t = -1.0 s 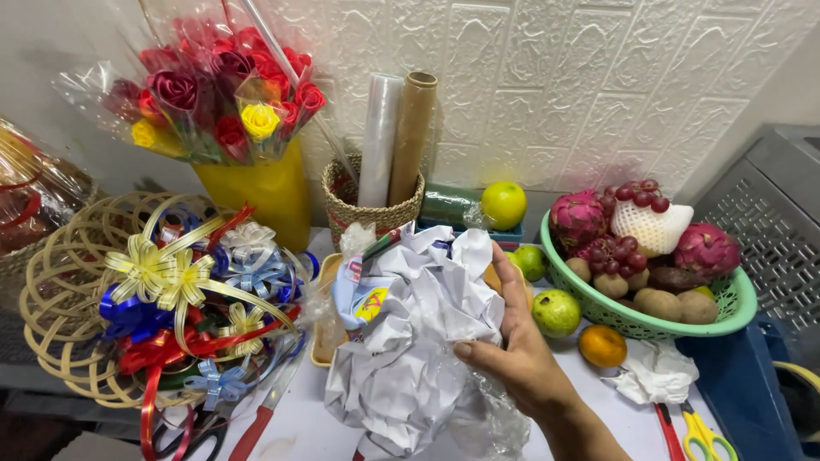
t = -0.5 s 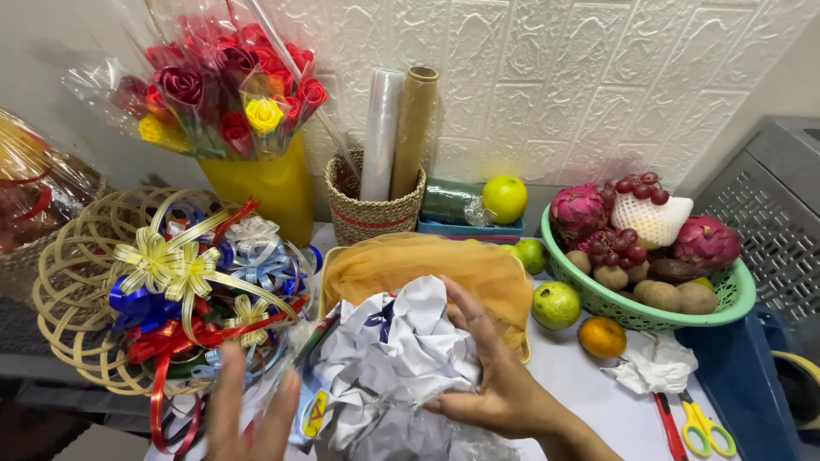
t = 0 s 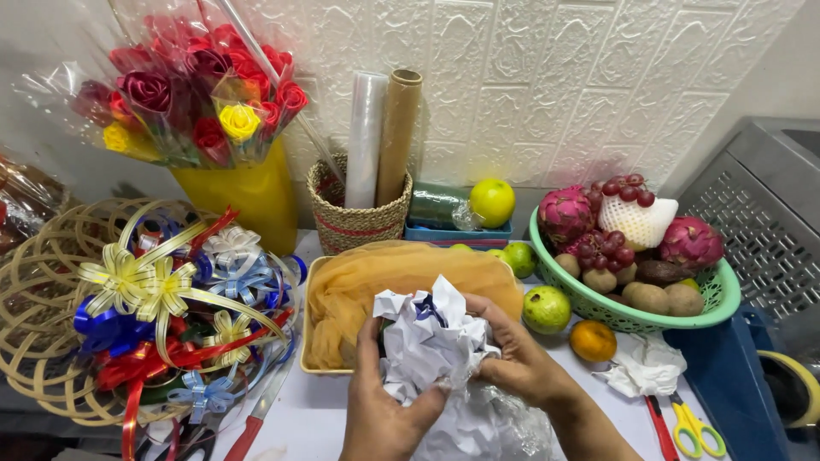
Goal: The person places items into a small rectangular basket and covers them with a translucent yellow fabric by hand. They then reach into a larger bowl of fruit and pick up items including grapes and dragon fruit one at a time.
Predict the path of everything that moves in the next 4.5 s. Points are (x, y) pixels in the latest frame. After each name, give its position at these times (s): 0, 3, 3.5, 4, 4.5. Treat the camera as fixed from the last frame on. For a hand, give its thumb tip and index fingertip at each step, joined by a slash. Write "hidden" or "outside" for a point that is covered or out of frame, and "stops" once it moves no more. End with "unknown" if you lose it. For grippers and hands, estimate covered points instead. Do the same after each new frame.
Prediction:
crumpled white paper bundle: (433, 359) (493, 341) (482, 351) (438, 348) (426, 341)
right hand: (465, 366)/(449, 297) (558, 343)/(531, 272) (535, 345)/(510, 278) (490, 334)/(481, 273) (474, 335)/(473, 265)

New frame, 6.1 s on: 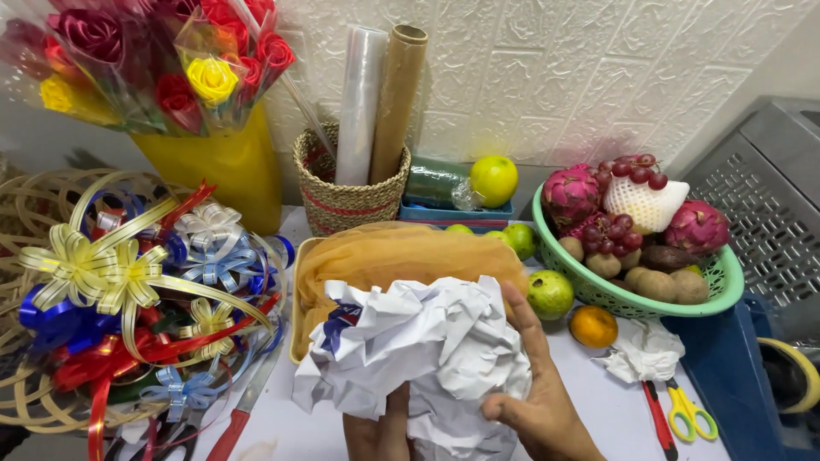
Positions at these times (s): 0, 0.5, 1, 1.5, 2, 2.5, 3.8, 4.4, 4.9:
crumpled white paper bundle: (416, 352) (436, 348) (427, 405) (419, 415) (411, 424) (408, 426) (409, 411) (409, 398) (412, 396)
left hand: (404, 373)/(366, 340) (418, 384)/(407, 340) unknown
right hand: (492, 407)/(507, 287) (498, 354)/(517, 305) (499, 418)/(516, 390) (486, 426)/(498, 397) (468, 436)/(476, 389) (456, 435)/(462, 385) (420, 455)/(408, 395) (426, 428)/(409, 394) (435, 428)/(418, 392)

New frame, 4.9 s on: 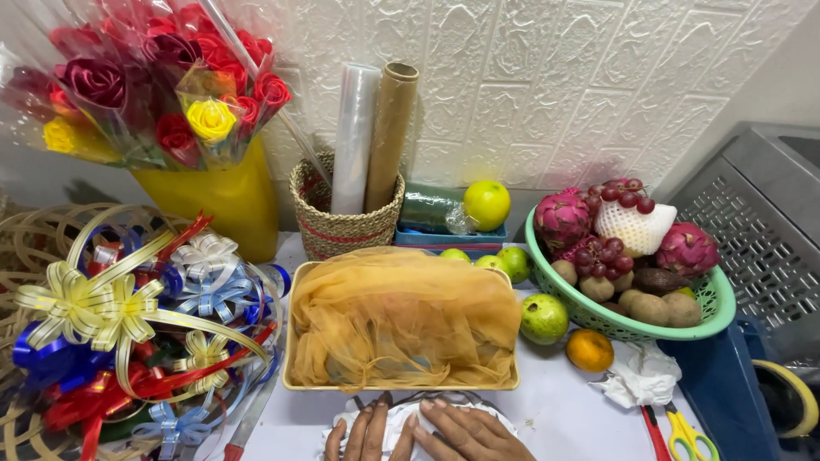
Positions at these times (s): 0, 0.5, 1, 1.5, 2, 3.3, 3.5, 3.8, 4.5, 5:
crumpled white paper bundle: (410, 429) (413, 431) (422, 444) (435, 458) (453, 446) (505, 325) (442, 302) (409, 324) (415, 378) hidden
translucent yellow fabric bundle: (402, 320) (402, 320) (402, 320) (402, 320) (409, 335) (329, 235) (286, 224) (245, 225) (396, 315) (434, 329)
left hand: (414, 435)/(413, 414) (421, 443)/(416, 419) outside/(395, 416) (450, 401)/(463, 302) (437, 390)/(455, 300) (386, 300)/(371, 244) (370, 298)/(353, 237) (353, 308)/(333, 236) (430, 335)/(439, 268) (477, 366)/(475, 287)
right hand: outside/(416, 426) (447, 455)/(428, 432) outside/(451, 422) outside/(477, 434) outside/(501, 429) (556, 379)/(571, 304) (488, 348)/(501, 280) (459, 357)/(458, 295) (445, 328)/(445, 299) (583, 315)/(581, 289)

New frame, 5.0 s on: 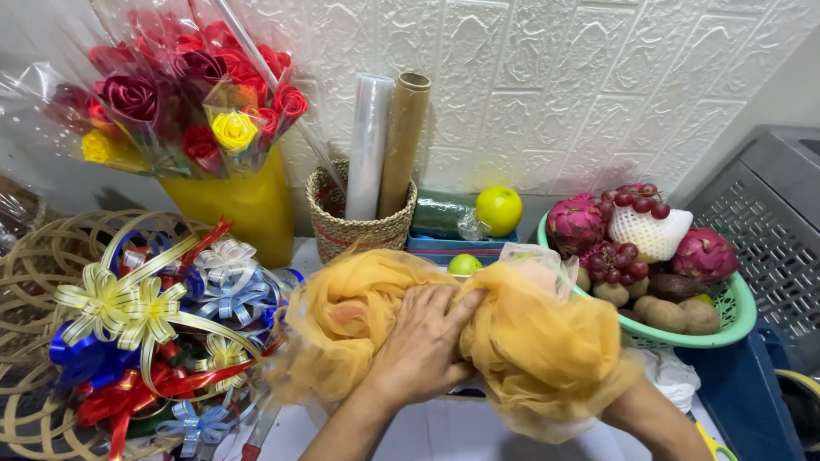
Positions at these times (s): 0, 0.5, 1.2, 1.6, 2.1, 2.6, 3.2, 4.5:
translucent yellow fabric bundle: (442, 333) (444, 327) (426, 331) (424, 332) (435, 337) (426, 328) (420, 331) (402, 338)
left hand: (485, 370)/(483, 291) (472, 352)/(464, 270) (482, 353)/(464, 265) (498, 356)/(472, 272) (500, 348)/(474, 272) (503, 365)/(474, 270) (485, 378)/(477, 279) (504, 388)/(483, 290)
right hand: (592, 320)/(590, 294) (728, 308)/(665, 290) (534, 346)/(543, 295) (521, 352)/(526, 309) (723, 404)/(720, 340) (554, 370)/(558, 310) (523, 401)/(530, 362) (487, 300)/(482, 295)

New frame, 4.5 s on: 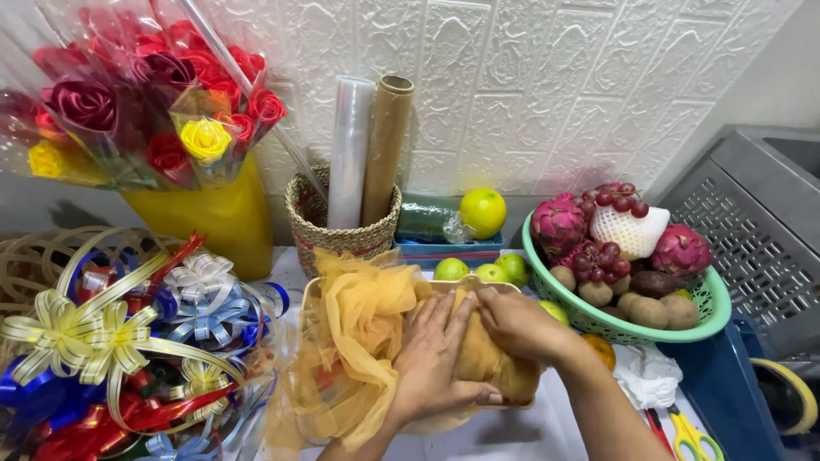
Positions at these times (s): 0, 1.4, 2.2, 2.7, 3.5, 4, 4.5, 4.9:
translucent yellow fabric bundle: (391, 348) (377, 350) (382, 340) (392, 342) (405, 344) (416, 345) (424, 349) (428, 349)
left hand: (496, 394)/(471, 295) (489, 371)/(460, 300) (411, 406)/(399, 308) (393, 375)/(392, 300) (416, 372)/(356, 319) (396, 311)/(342, 299) (391, 318)/(366, 310) (380, 307)/(383, 307)
right hand: (475, 305)/(469, 299) (469, 313)/(476, 296) (452, 316)/(454, 317) (430, 398)/(436, 308) (453, 400)/(454, 328) (460, 350)/(453, 326) (449, 348)/(437, 329) (396, 362)/(387, 298)

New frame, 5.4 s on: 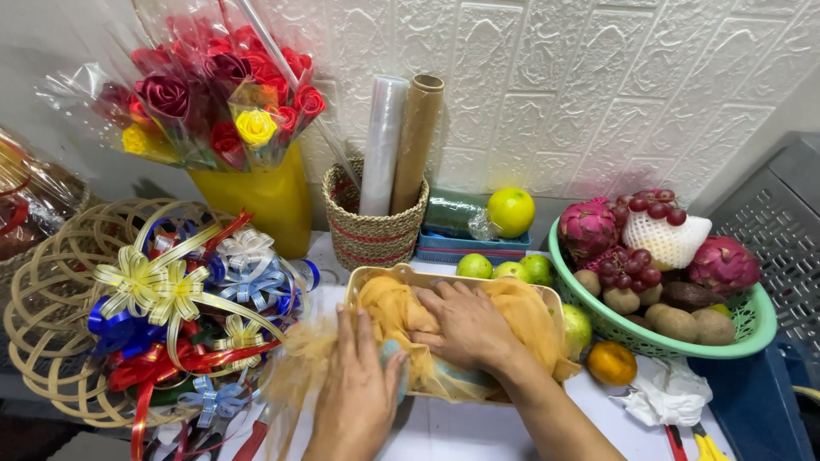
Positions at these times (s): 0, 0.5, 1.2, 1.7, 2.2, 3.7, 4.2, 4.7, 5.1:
translucent yellow fabric bundle: (436, 336) (439, 339) (443, 342) (445, 338) (449, 333) (448, 335) (448, 335) (455, 332) (453, 329)
left hand: (405, 352)/(362, 310) (364, 389)/(347, 365) (364, 376)/(372, 348) (369, 349)/(408, 299) (393, 374)/(398, 306) (396, 367)/(385, 340) (405, 431)/(416, 404) (411, 373)/(399, 335) (405, 370)/(395, 325)
right hand: (408, 338)/(414, 292) (407, 336)/(412, 287) (407, 337)/(412, 290) (410, 345)/(408, 289) (402, 372)/(406, 290) (409, 384)/(402, 288) (408, 377)/(404, 287) (418, 377)/(405, 289) (406, 380)/(402, 292)

